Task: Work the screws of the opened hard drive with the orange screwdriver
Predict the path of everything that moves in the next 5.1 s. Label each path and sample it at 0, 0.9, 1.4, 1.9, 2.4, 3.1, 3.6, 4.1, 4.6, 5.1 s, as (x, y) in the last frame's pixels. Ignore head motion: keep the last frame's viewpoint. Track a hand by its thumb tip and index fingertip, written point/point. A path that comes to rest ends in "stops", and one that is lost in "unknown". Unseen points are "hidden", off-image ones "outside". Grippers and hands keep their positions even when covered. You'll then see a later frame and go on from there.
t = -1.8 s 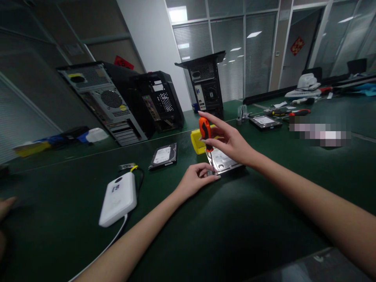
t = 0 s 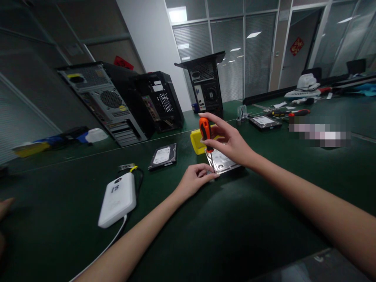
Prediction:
right hand: (207, 145)/(199, 117) (205, 144)/(200, 115) (206, 144)/(199, 115) (206, 145)/(199, 114) (205, 144)/(201, 116) (203, 147)/(208, 119) (203, 145)/(200, 116) stops

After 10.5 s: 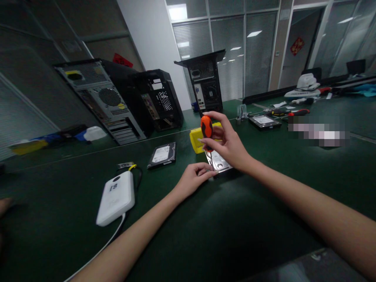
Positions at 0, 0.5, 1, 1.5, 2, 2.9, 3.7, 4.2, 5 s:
right hand: (203, 143)/(205, 117) (203, 143)/(205, 116) (203, 143)/(205, 117) (203, 142)/(205, 117) (203, 143)/(204, 117) (203, 142)/(205, 116) (204, 141)/(206, 116) (201, 144)/(206, 118) (212, 127)/(201, 114)

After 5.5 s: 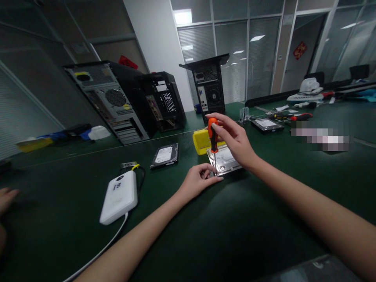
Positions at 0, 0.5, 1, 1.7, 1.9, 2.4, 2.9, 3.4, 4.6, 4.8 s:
right hand: (215, 129)/(207, 119) (214, 127)/(221, 120) (214, 123)/(209, 119) (211, 127)/(214, 123) (211, 125)/(208, 122) (219, 116)/(211, 126) (216, 120)/(220, 125) (223, 114)/(209, 123) (216, 120)/(201, 128) (213, 124)/(204, 129)

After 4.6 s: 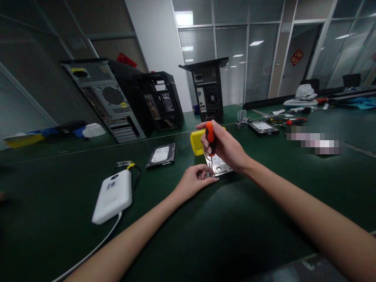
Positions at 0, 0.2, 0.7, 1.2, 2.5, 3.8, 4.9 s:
right hand: (214, 123)/(199, 130) (211, 126)/(202, 131) (202, 135)/(202, 134) (204, 132)/(196, 132) (209, 130)/(202, 132) (208, 131)/(200, 131) (201, 132)/(203, 132)

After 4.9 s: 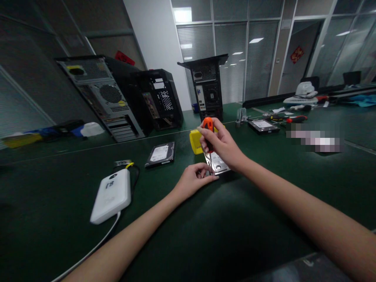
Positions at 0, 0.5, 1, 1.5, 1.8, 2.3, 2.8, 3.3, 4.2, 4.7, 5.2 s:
orange and black screwdriver: (209, 139) (208, 140) (209, 141) (212, 140) stops
right hand: (200, 130)/(202, 130) (204, 128)/(196, 117) (200, 132)/(204, 122) (206, 123)/(199, 120) (211, 118)/(205, 124) (211, 120)/(212, 123) (218, 115)/(207, 121) (209, 122)/(211, 124) (214, 120)/(211, 120) (214, 119)/(210, 118) (211, 122)/(209, 120)

